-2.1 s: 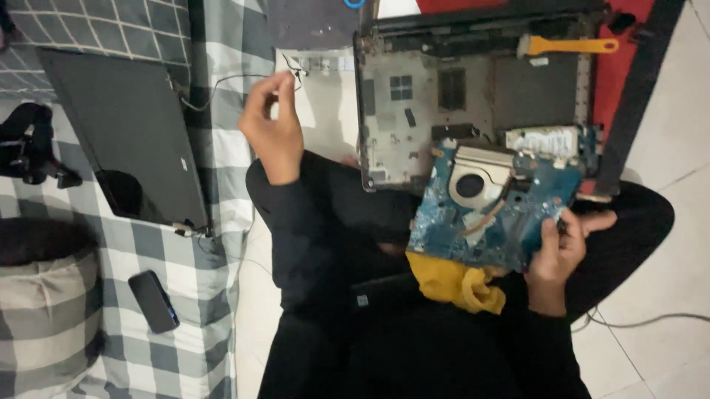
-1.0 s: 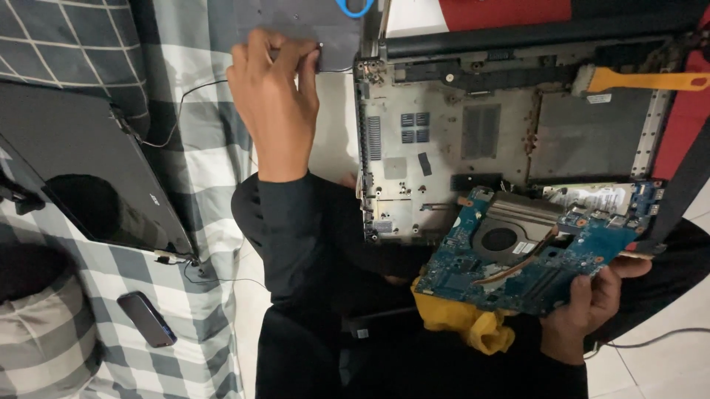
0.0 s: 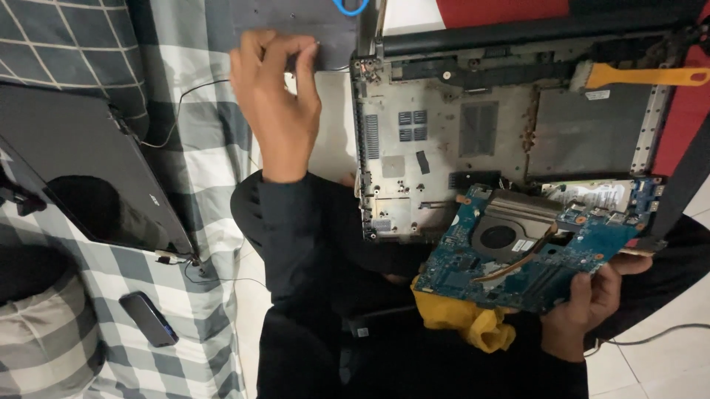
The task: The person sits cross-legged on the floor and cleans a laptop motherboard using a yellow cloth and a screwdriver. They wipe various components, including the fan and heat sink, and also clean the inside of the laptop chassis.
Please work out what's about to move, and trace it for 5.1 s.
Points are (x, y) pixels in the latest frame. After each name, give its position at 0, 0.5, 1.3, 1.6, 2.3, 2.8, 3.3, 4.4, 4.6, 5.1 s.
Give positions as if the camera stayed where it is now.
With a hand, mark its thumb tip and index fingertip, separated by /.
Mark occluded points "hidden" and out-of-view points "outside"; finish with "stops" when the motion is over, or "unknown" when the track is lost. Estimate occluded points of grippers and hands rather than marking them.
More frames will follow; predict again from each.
tiny metal screw: hidden (336, 95) (356, 129) (357, 137) hidden hidden hidden hidden hidden hidden
left hand: (307, 46)/(310, 47) (336, 96)/(339, 101) (360, 128)/(362, 140) (358, 131)/(366, 146) (303, 50)/(299, 56) (320, 46)/(318, 42) (367, 104)/(366, 121) (355, 88)/(358, 101) (323, 66)/(320, 66) (321, 52)/(314, 53)

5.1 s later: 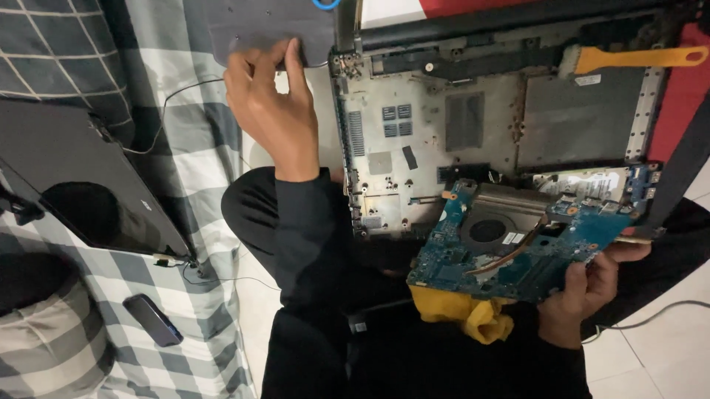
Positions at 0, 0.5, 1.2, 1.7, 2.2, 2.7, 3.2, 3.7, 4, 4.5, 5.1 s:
blue laptop motherboard with fan: (515, 243) (517, 243) (514, 254) (511, 268) (483, 276) (468, 273) (507, 271) (495, 263) (509, 262) (505, 251) (508, 249)
thin black screwdriver: hidden hidden hidden (636, 276) (611, 289) (594, 288) (613, 281) (603, 271) (620, 270) (624, 261) (630, 259)
left hand: (293, 45)/(287, 45) (292, 48)/(284, 41) (398, 177)/(400, 170) (419, 189)/(415, 179) (414, 192)/(418, 186) (418, 189)/(423, 186) (416, 188)/(419, 185) (419, 188)/(423, 184) (423, 185)/(427, 186) (413, 186)/(412, 188) (408, 184)/(408, 190)
right hand: (580, 264)/(586, 246) (581, 266)/(590, 248) (571, 279)/(578, 281) (595, 276)/(581, 284) (595, 262)/(583, 268) (563, 294)/(559, 291) (574, 300)/(569, 292) (562, 291)/(561, 282) (576, 281)/(573, 288) (575, 277)/(571, 279) (575, 276)/(580, 277)

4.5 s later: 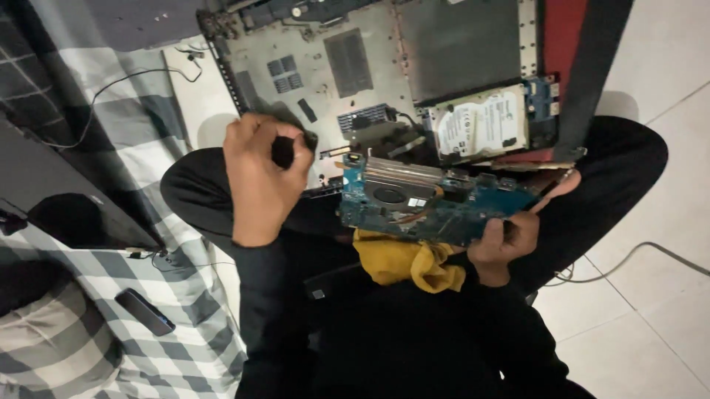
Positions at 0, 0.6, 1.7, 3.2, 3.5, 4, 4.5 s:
blue laptop motherboard with fan: (435, 202) (440, 200) (433, 210) (371, 251) (369, 256) (360, 242) (323, 255)
thin black screwdriver: (549, 194) (553, 191) hidden (474, 265) (483, 262) (497, 245) (511, 242)
left hand: (297, 141)/(293, 143) (286, 138)/(288, 144) (285, 207)/(293, 196) (316, 280)/(306, 299) (313, 288)/(309, 307) (312, 277)/(305, 296) (288, 291)/(285, 305)
right hand: (501, 218)/(503, 222) (503, 217)/(512, 218) (507, 230)/(501, 232) (481, 268)/(477, 255) (474, 263)/(478, 251) (488, 245)/(496, 237) (492, 241)/(516, 235)

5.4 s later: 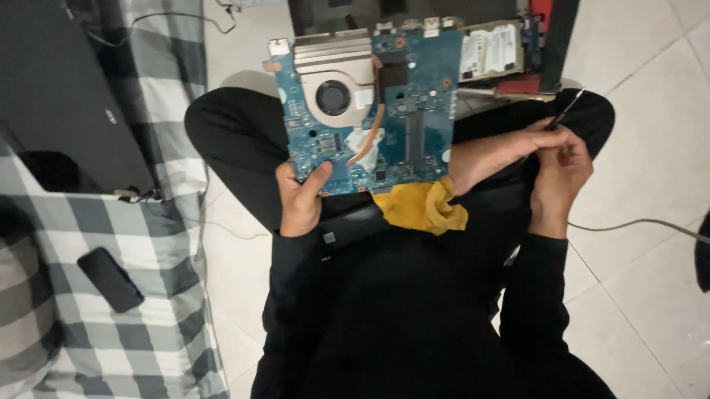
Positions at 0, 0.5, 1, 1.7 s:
blue laptop motherboard with fan: (368, 109) (381, 111) (446, 175) (441, 162)
thin black screwdriver: (560, 116) (548, 113) (538, 123) (545, 113)
left hand: (328, 161)/(311, 178) (328, 184)/(314, 193) (360, 199)/(381, 181) (339, 155)/(331, 124)
right hand: (543, 136)/(555, 127) (543, 146)/(557, 133) (566, 151)/(489, 148) (543, 180)/(561, 163)

